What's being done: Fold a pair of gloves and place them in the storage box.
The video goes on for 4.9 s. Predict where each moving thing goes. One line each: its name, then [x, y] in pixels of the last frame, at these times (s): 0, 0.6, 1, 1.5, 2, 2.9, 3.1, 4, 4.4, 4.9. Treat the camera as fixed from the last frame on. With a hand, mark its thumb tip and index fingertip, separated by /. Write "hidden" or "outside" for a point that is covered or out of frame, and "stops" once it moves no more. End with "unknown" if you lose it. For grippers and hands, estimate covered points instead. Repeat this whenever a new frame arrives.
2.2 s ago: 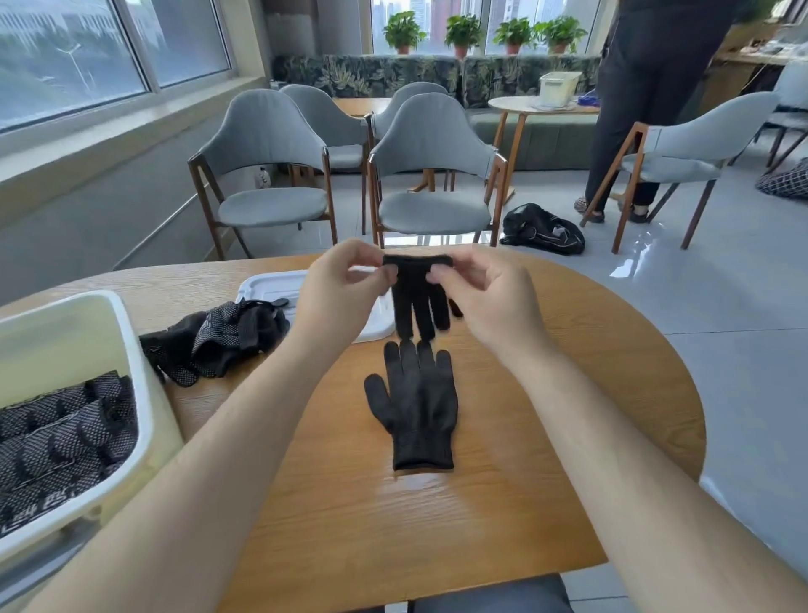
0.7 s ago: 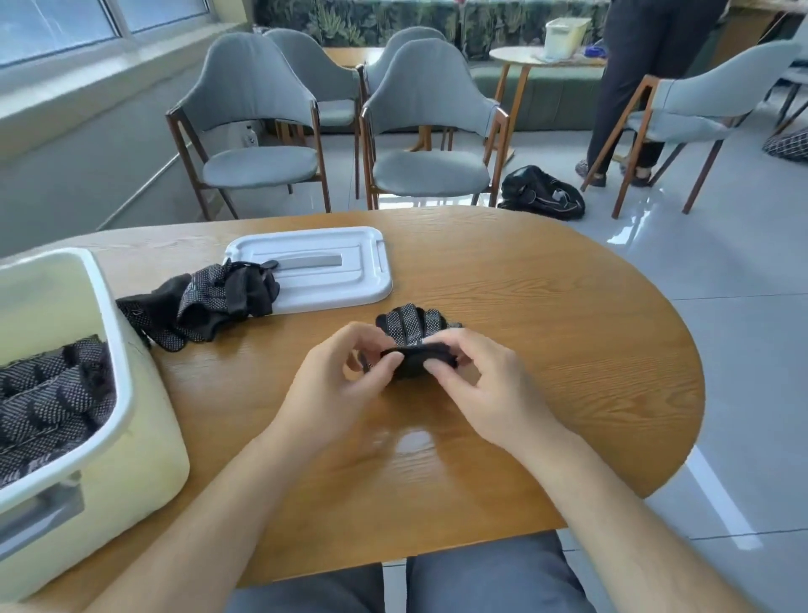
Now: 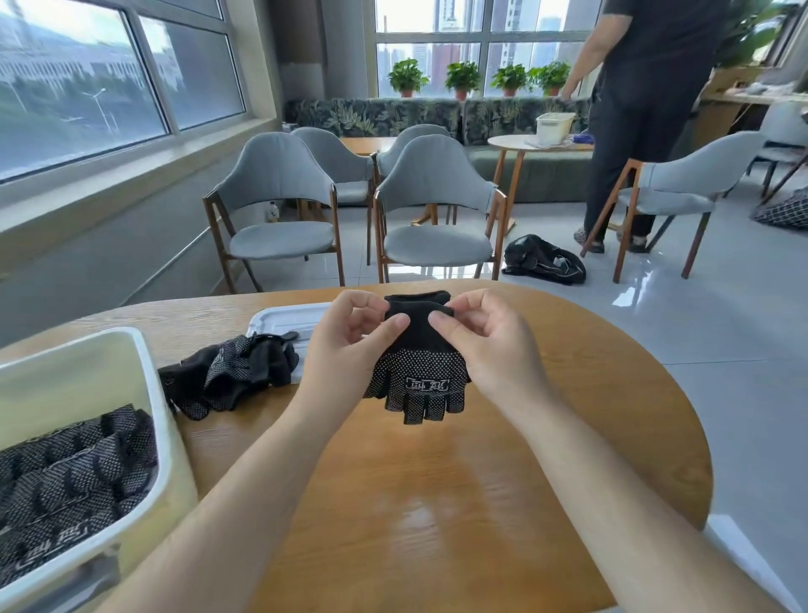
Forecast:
black dotted work glove: [419, 360] [421, 371] [416, 387] [402, 306] [413, 439] [410, 449] [407, 451] [414, 445] [422, 446] [422, 450]
black dotted work glove: [419, 360] [421, 371] [415, 387] [402, 314] [413, 444] [410, 453] [406, 455] [414, 449] [423, 449] [422, 455]
left hand: [407, 315]/[388, 311] [394, 315]/[390, 315] [405, 331]/[404, 324] [379, 316]/[376, 311] [375, 490]/[380, 490] [383, 428]/[378, 407] [379, 426]/[375, 409] [394, 434]/[392, 401] [428, 427]/[411, 384] [423, 430]/[415, 385]
right hand: [434, 316]/[446, 312] [434, 319]/[451, 290] [432, 333]/[434, 322] [417, 316]/[417, 309] [452, 504]/[446, 491] [387, 394]/[389, 397] [380, 399]/[381, 397] [423, 366]/[419, 369] [418, 388]/[421, 386] [434, 376]/[427, 374]

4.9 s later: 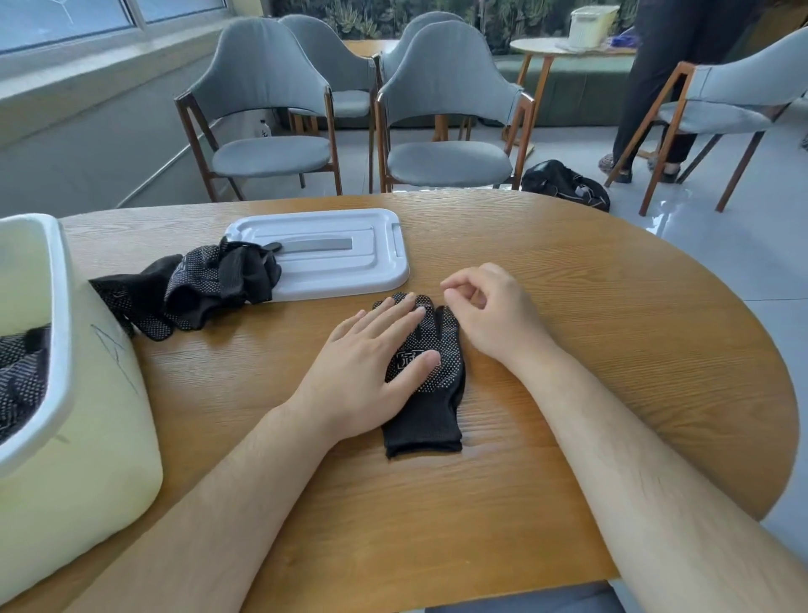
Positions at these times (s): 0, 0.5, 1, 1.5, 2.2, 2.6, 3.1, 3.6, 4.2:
black dotted work glove: [432, 377] [432, 370] [434, 372] [411, 369] [412, 378] [413, 378] [415, 372] [421, 379] [420, 380]
black dotted work glove: [432, 382] [432, 374] [434, 376] [411, 373] [412, 382] [413, 384] [416, 383] [425, 406] [421, 402]
left hand: [435, 351]/[424, 300] [454, 380]/[432, 313] [457, 388]/[433, 309] [411, 414]/[425, 361] [417, 426]/[415, 350] [419, 454]/[408, 385] [408, 423]/[394, 411] [419, 406]/[410, 386] [410, 432]/[405, 393]
right hand: [448, 290]/[439, 289] [447, 307]/[448, 308] [450, 296]/[453, 290] [417, 362]/[399, 331] [410, 409]/[415, 332] [441, 451]/[422, 401] [427, 440]/[424, 401] [447, 400]/[438, 369] [458, 412]/[435, 387]

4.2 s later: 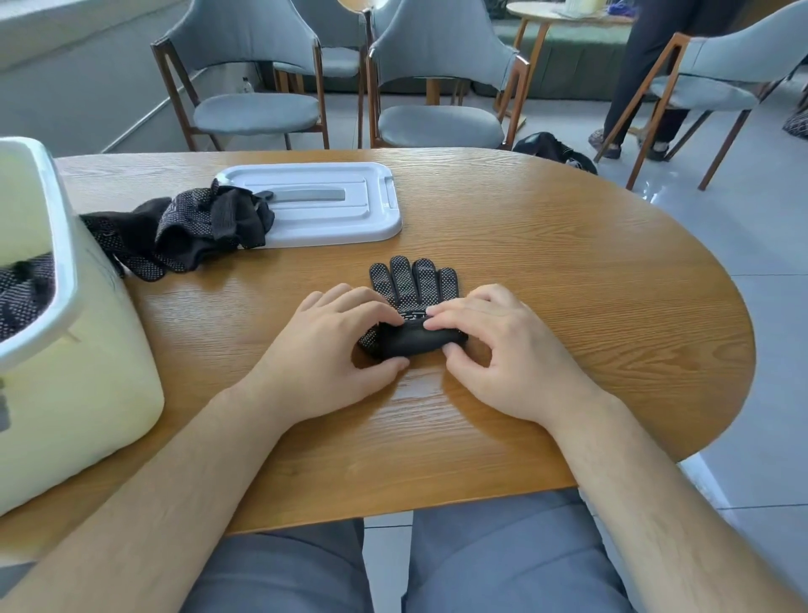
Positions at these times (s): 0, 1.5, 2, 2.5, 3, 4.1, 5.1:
black dotted work glove: [414, 316] [412, 308] [399, 300] [400, 273] [386, 280] outside outside
black dotted work glove: [414, 336] [412, 308] [399, 301] [401, 274] [386, 281] outside outside
left hand: [405, 362]/[399, 329] [409, 329]/[388, 295] [402, 325]/[388, 287] [375, 274]/[321, 230] [378, 287]/[363, 269] outside outside
right hand: [449, 345]/[428, 323] [454, 275]/[455, 289] [420, 277]/[426, 271] [428, 268]/[431, 259] [411, 274]/[409, 263] outside outside/[9, 334]

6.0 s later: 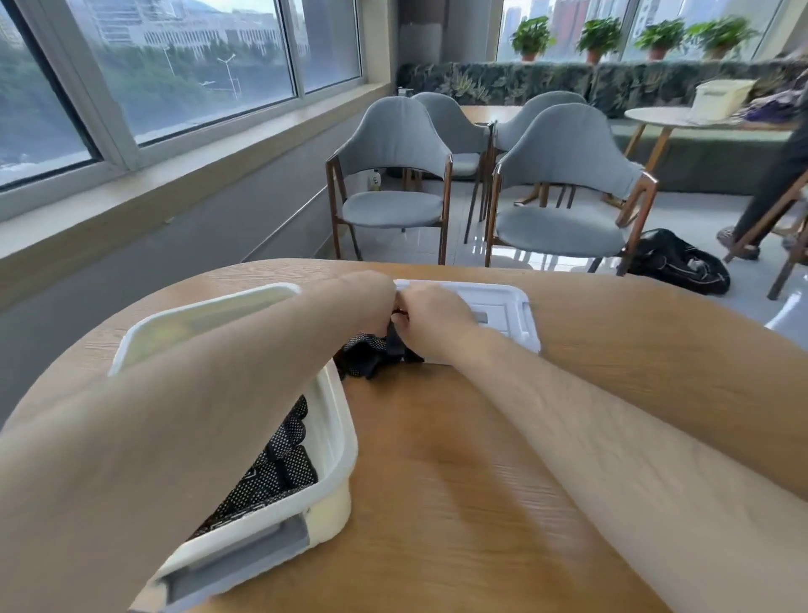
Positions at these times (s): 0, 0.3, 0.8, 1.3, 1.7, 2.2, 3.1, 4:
black dotted work glove: [394, 339] [388, 335] [452, 339] [497, 349] [569, 389] [618, 426] [616, 433] [630, 377]
pile of black dotted gloves: [364, 355] [364, 355] [409, 371] [442, 388] [397, 360] stops
left hand: [379, 326]/[372, 315] [369, 346]/[360, 329] [433, 345]/[421, 330] [493, 334]/[480, 318] [590, 357]/[557, 360] [591, 431]/[573, 411] [584, 400]/[582, 342] [590, 397]/[587, 392]
right hand: [398, 311]/[397, 308] [402, 329]/[397, 324] [470, 325]/[460, 328] [514, 348]/[504, 330] [569, 368]/[573, 368] [647, 387]/[640, 389] [610, 382]/[602, 352] [636, 409]/[623, 401]

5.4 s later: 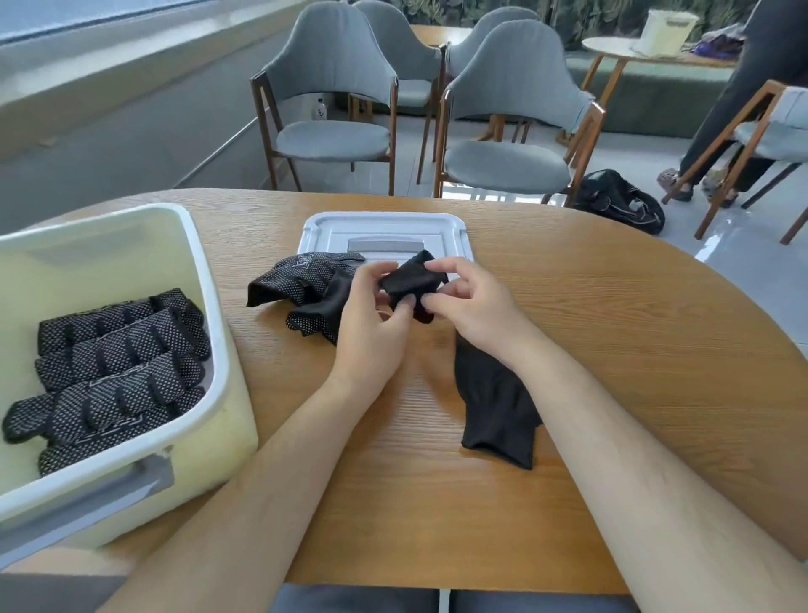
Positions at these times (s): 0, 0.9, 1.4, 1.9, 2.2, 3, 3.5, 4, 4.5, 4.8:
black dotted work glove: [495, 398] [495, 398] [495, 398] [495, 398] [495, 398] [531, 356] [536, 332] [541, 316] [545, 234] [507, 339]
black dotted work glove: [413, 283] [565, 325] [569, 282] [522, 380] [522, 388] [550, 360] [555, 336] [560, 322] [560, 235] [522, 340]
left hand: [411, 296]/[401, 269] [541, 237]/[535, 247] [542, 217]/[534, 217] [480, 428]/[481, 417] [480, 439]/[478, 430] [530, 325]/[504, 310] [528, 267]/[509, 263] [538, 254]/[521, 206] [525, 218]/[528, 204] [477, 382]/[487, 372]
right hand: [424, 293]/[427, 260] [575, 251]/[565, 246] [591, 227]/[584, 223] [533, 433]/[528, 420] [524, 453]/[526, 448] [556, 341]/[550, 319] [569, 267]/[600, 249] [580, 267]/[605, 227] [573, 223]/[573, 214] [529, 393]/[527, 384]

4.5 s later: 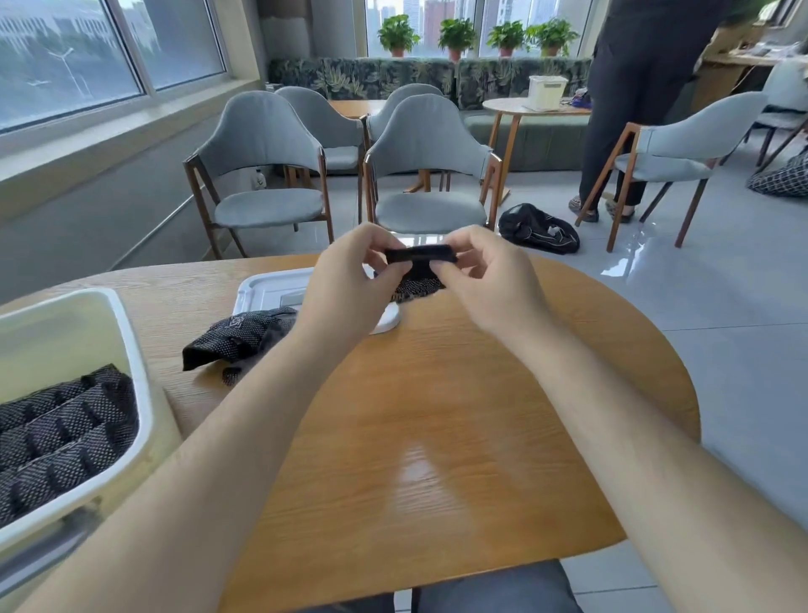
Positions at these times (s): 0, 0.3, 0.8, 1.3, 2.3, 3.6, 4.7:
black dotted work glove: [418, 272] [415, 364] [418, 410] [400, 410] [404, 407] [410, 401] [422, 403]
black dotted work glove: [418, 272] [418, 357] [419, 403] [411, 408] [413, 406] [413, 400] [423, 403]
left hand: [400, 261]/[398, 251] [398, 403]/[403, 393] [392, 448]/[399, 443] [378, 387]/[372, 374] [394, 398]/[378, 379] [391, 397]/[374, 366] [411, 392]/[401, 354]
right hand: [438, 260]/[437, 253] [441, 404]/[439, 397] [447, 445]/[448, 441] [389, 361]/[391, 358] [400, 349]/[401, 345] [405, 339]/[406, 342] [423, 338]/[421, 338]

